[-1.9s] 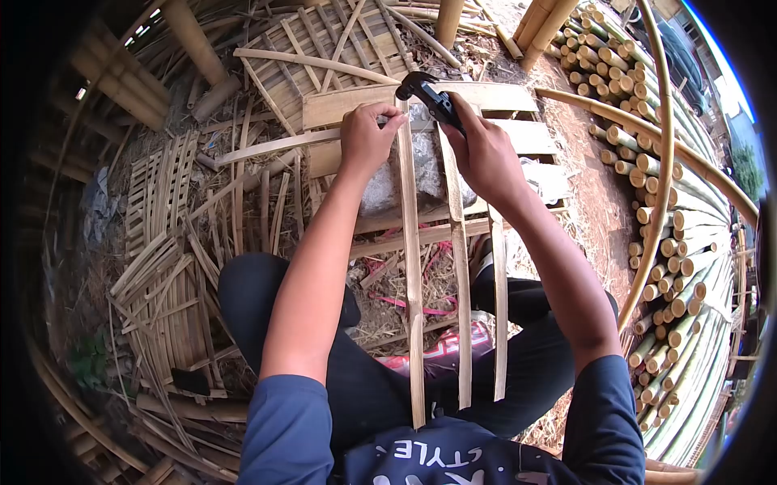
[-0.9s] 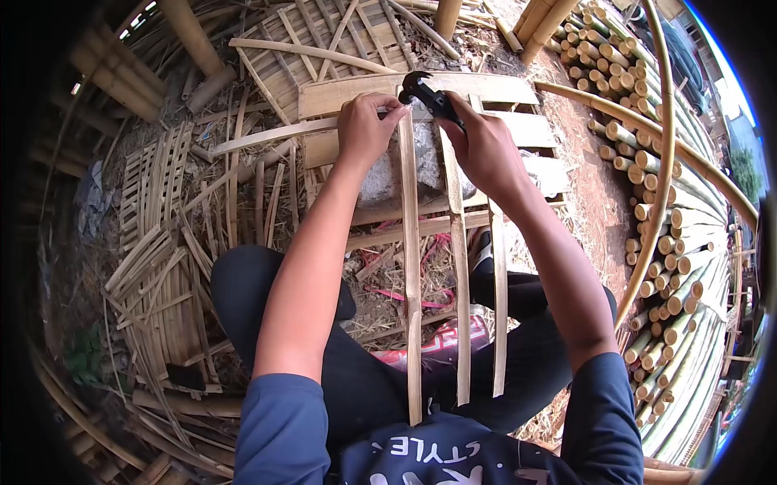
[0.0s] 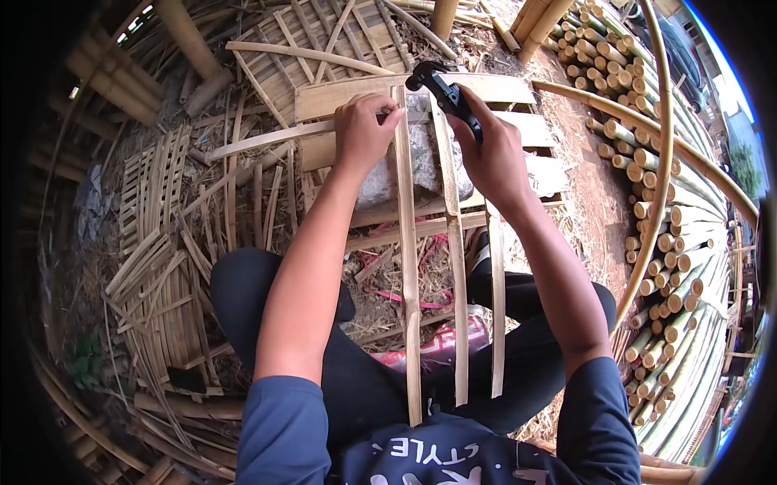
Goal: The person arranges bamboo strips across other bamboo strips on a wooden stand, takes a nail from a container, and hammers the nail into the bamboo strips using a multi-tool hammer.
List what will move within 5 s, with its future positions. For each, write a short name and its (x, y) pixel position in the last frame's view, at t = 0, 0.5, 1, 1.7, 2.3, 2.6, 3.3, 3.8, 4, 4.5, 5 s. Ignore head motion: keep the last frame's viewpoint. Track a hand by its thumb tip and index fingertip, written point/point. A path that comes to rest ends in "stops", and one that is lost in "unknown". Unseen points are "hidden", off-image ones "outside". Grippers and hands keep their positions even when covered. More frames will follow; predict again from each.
black multi-tool hammer: (447, 93) (452, 99) (441, 96) (437, 87) (423, 94) (432, 89) (432, 74) (470, 90) (479, 95) (443, 84) (436, 88)
right hand: (453, 120)/(461, 90) (458, 122)/(466, 92) (449, 118)/(455, 88) (444, 112)/(453, 77) (435, 118)/(436, 81) (438, 115)/(442, 80) (442, 94)/(445, 68) (477, 111)/(482, 90) (488, 117)/(493, 95) (451, 102)/(457, 77) (445, 107)/(447, 85)

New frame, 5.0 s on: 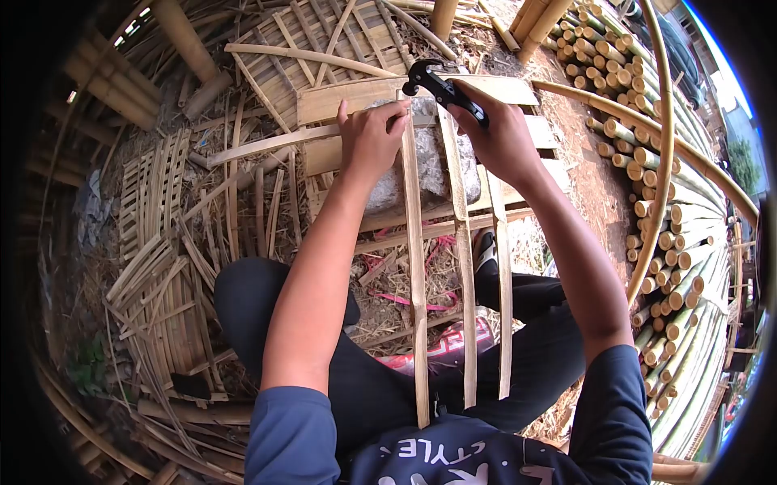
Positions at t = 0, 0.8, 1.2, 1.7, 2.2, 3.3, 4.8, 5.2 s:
black multi-tool hammer: (444, 92) (435, 101) (493, 106) (551, 136) (567, 150) (496, 125) (423, 91) (424, 102)
left hand: (404, 116)/(408, 110) (409, 122)/(406, 125) (406, 119)/(407, 109) (411, 125)/(403, 110) (413, 147)/(379, 106) (422, 200)/(401, 164) (414, 210)/(399, 161) (415, 207)/(400, 159)
right hand: (454, 112)/(455, 90) (447, 119)/(444, 85) (497, 129)/(503, 99) (553, 160)/(558, 131) (567, 175)/(574, 148) (502, 151)/(506, 117) (436, 113)/(432, 70) (445, 125)/(432, 84)

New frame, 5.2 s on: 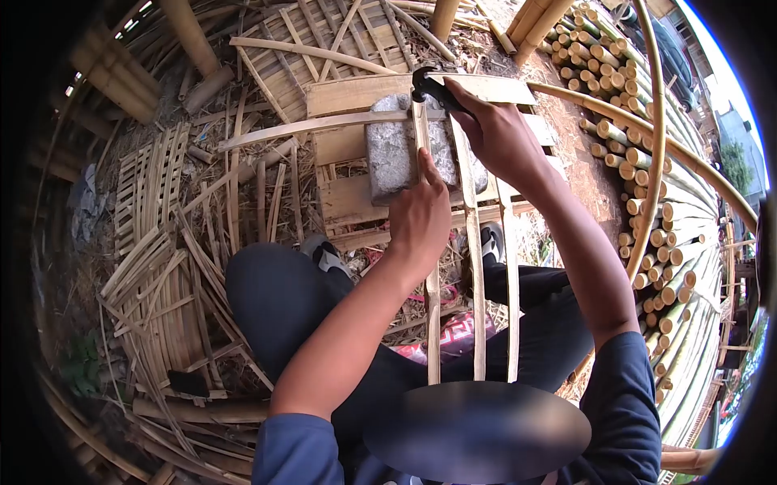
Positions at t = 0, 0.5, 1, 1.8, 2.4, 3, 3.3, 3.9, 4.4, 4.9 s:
black multi-tool hammer: (442, 95) (453, 76) (464, 79) (445, 88) (463, 70) (451, 92) (444, 95) (461, 73) (443, 96) (442, 104)
right hand: (461, 117)/(450, 79) (462, 107)/(455, 66) (468, 106)/(472, 63) (466, 108)/(455, 68) (470, 96)/(468, 53) (459, 118)/(454, 79) (458, 106)/(442, 68) (467, 96)/(462, 57) (457, 115)/(444, 80) (459, 118)/(449, 85)

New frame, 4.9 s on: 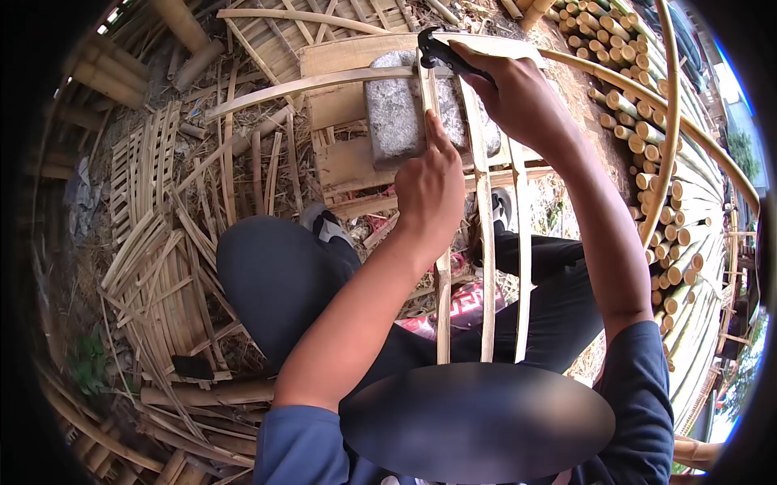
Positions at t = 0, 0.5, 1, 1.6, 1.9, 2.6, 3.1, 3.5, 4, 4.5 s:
black multi-tool hammer: (452, 57) (466, 36) (465, 24) (507, 6) (522, 1) (465, 52) (484, 12) (493, 10) (482, 5) (470, 49)
right hand: (472, 73)/(459, 37) (484, 58)/(482, 22) (479, 41)/(485, 17) (490, 21)/(493, 3) (498, 13)/outside (480, 62)/(478, 53) (482, 11)/(476, 5) (477, 6)/outside (492, 2)/outside (486, 48)/(476, 41)

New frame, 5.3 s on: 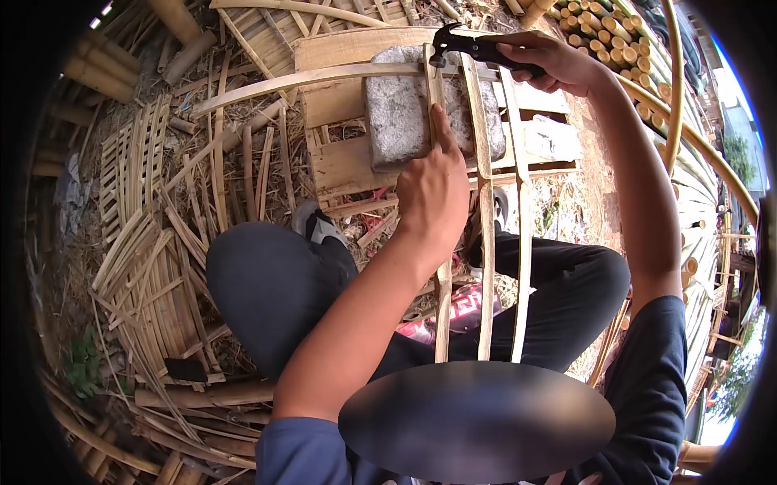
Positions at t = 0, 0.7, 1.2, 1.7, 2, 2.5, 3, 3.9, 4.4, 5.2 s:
black multi-tool hammer: (481, 48) (492, 23) (491, 30) (493, 35) (479, 37) (489, 44) (476, 56) (467, 59) (479, 59) (543, 60)
left hand: (436, 163)/(427, 112) (436, 160)/(427, 109) (436, 156)/(423, 106) (439, 156)/(423, 102) (440, 158)/(424, 102) (444, 158)/(426, 103) (442, 156)/(426, 103) (441, 161)/(429, 107) (447, 158)/(431, 105) (458, 146)/(437, 90)
right hand: (501, 48)/(482, 45) (505, 18)/(484, 10) (508, 51)/(503, 24) (510, 61)/(507, 24) (499, 65)/(492, 21) (505, 70)/(501, 28) (497, 86)/(488, 37) (490, 86)/(473, 44) (497, 86)/(492, 43) (547, 88)/(557, 51)

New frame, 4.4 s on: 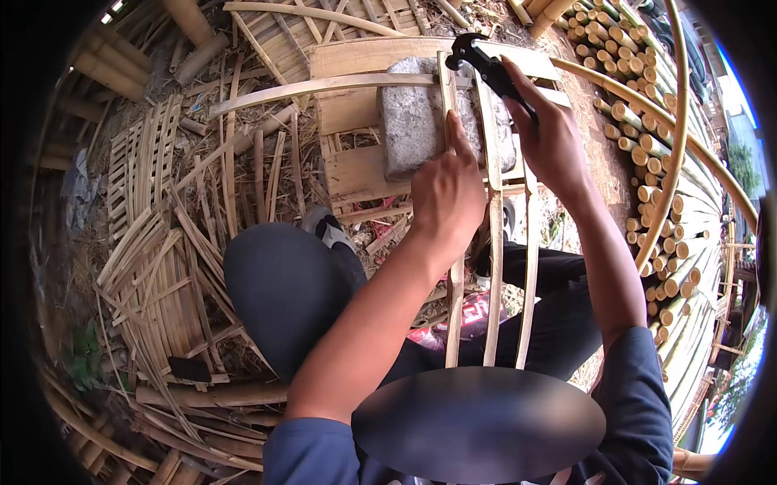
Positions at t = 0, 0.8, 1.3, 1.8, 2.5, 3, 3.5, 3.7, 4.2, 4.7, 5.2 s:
black multi-tool hammer: (493, 74) (554, 76) (536, 78) (532, 83) (519, 86) (531, 90) (523, 80) (518, 83) (520, 87) (494, 57) (498, 57)
left hand: (459, 169)/(445, 117) (471, 158)/(452, 103) (467, 152)/(452, 101) (462, 155)/(445, 107) (454, 166)/(439, 120) (462, 166)/(442, 110) (464, 161)/(444, 110) (462, 164)/(440, 111) (464, 162)/(439, 115) (459, 164)/(440, 114) (456, 165)/(441, 112)
right hand: (510, 100)/(506, 59) (557, 103)/(567, 67) (542, 106)/(554, 72) (540, 109)/(551, 74) (529, 109)/(542, 73) (542, 115)/(552, 81) (536, 95)/(535, 69) (532, 99)/(530, 72) (534, 105)/(533, 75) (512, 81)/(506, 48) (516, 78)/(510, 44)

